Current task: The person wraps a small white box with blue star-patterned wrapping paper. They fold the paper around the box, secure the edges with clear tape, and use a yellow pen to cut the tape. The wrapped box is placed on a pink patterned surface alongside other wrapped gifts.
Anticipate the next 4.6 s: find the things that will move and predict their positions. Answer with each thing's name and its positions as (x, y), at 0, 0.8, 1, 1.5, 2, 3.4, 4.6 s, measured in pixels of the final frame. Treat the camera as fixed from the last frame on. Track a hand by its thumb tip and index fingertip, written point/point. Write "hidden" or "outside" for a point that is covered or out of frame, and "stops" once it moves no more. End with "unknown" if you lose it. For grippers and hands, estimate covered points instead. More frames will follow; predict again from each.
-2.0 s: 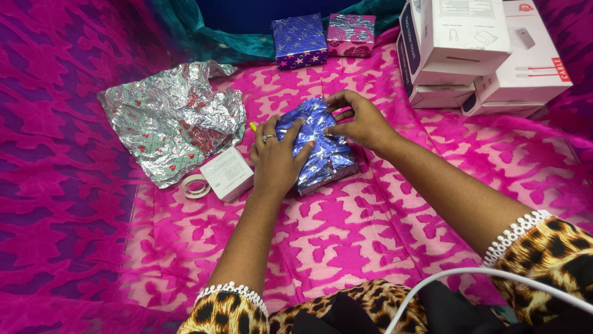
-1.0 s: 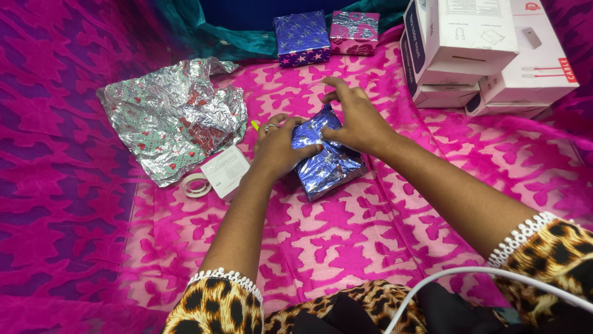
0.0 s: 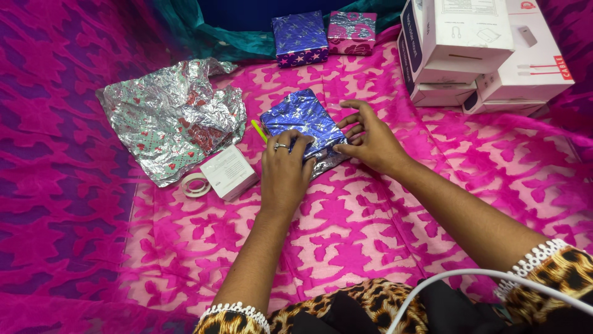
left hand: (314, 163)/(309, 137) (321, 153)/(310, 136) (322, 154)/(310, 132) (332, 150)/(314, 128) (327, 150)/(311, 127) (323, 157)/(313, 131) (327, 152)/(314, 130)
right hand: (335, 150)/(341, 104) (335, 150)/(348, 94) (336, 148)/(353, 90) (334, 148)/(350, 90) (336, 153)/(346, 104) (321, 155)/(329, 149) (328, 148)/(341, 134)

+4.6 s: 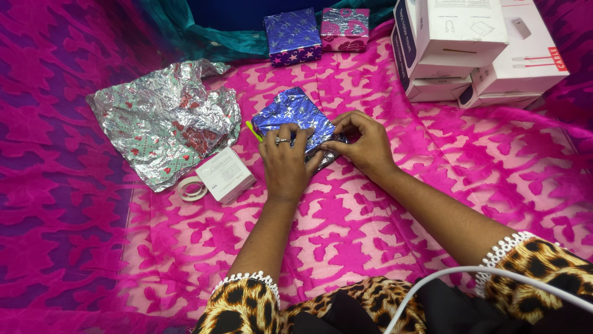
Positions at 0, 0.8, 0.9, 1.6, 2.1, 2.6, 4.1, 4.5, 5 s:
box in blue star-patterned wrapping paper: (296, 130) (296, 132) (297, 131) (297, 133) (296, 132) (295, 132) (333, 105) (327, 126) (333, 68)
left hand: (322, 152)/(309, 130) (324, 153)/(309, 131) (324, 153)/(309, 132) (325, 153)/(310, 132) (318, 158)/(309, 132) (315, 161)/(308, 132) (344, 153)/(326, 123) (358, 166)/(309, 131) (314, 154)/(306, 135)
right hand: (324, 147)/(336, 134) (333, 150)/(331, 143) (332, 151)/(330, 143) (329, 147)/(331, 140) (319, 156)/(325, 143) (313, 160)/(326, 139) (328, 95)/(342, 50) (337, 145)/(326, 71) (346, 88)/(345, 33)

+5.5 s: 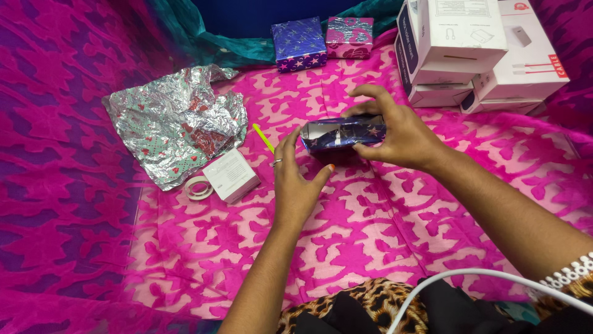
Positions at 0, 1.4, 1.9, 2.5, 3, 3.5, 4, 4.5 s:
yellow pen: (268, 143) (268, 143) (268, 143) (268, 143) (260, 149) (259, 164) (249, 147) (233, 144)
small white box: (231, 175) (231, 175) (231, 175) (231, 175) (231, 175) (227, 173) (220, 166) (225, 174)
left hand: (333, 170)/(296, 127) (319, 124)/(312, 121) (315, 148)/(295, 132) (231, 177)/(207, 162) (215, 190)/(196, 179) (216, 184)/(197, 175) (203, 180)/(196, 175) (216, 187)/(207, 176)
right hand: (356, 149)/(353, 92) (347, 122)/(364, 103) (365, 127)/(389, 92) (288, 187)/(271, 162) (289, 183)/(282, 176) (282, 180)/(279, 168) (258, 184)/(264, 166) (222, 164)/(225, 154)

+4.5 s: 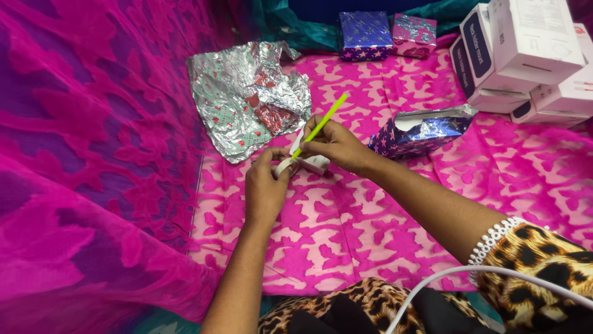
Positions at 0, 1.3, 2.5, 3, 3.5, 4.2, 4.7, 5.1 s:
yellow pen: (320, 126) (319, 120) (317, 125) (314, 129) (306, 134) (313, 124) (315, 127) (309, 134)
left hand: (293, 167)/(286, 154) (291, 161)/(290, 149) (281, 157)/(284, 165) (288, 161)/(284, 165) stops
right hand: (303, 145)/(305, 136) (303, 136)/(305, 137) (301, 140)/(303, 137) (299, 147)/(301, 141) (293, 155)/(299, 146) (298, 142)/(299, 137) (300, 143)/(301, 138) (294, 154)/(298, 147)

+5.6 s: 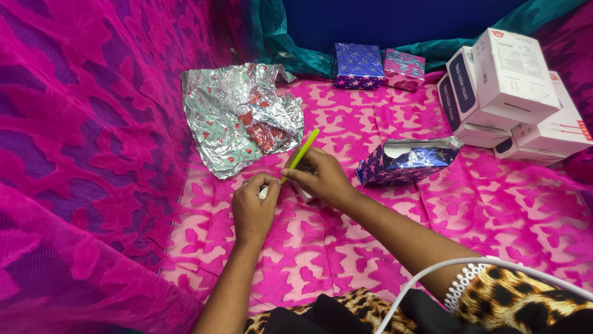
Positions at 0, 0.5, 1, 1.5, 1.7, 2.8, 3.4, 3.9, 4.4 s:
yellow pen: (301, 154) (307, 146) (312, 147) (310, 152) (313, 148) (307, 157) (305, 157) (303, 170) (314, 146)
right hand: (286, 173)/(290, 166) (292, 161)/(295, 156) (295, 160)/(298, 157) (292, 165)/(293, 162) (296, 162)/(299, 158) (287, 176)/(295, 168) (288, 174)/(295, 167) (287, 182)/(290, 174) (295, 159)/(297, 158)

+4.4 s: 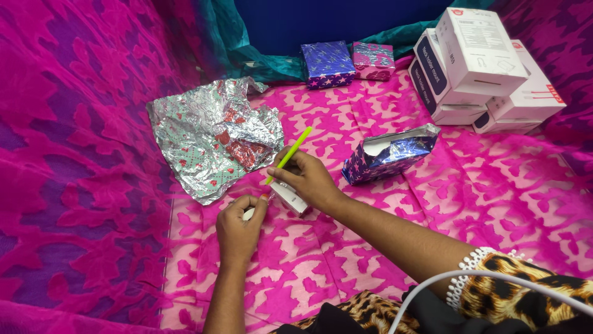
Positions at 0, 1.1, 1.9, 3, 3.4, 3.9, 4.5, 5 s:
yellow pen: (289, 155) (287, 166) (288, 165) (291, 159) (290, 161) (291, 158) (286, 168) (282, 169)
right hand: (272, 172)/(275, 169) (273, 185)/(274, 181) (272, 184)/(271, 184) (275, 175)/(273, 177) (273, 179)/(271, 180) (275, 174)/(272, 176) (271, 188)/(270, 186) (268, 193)/(270, 184)

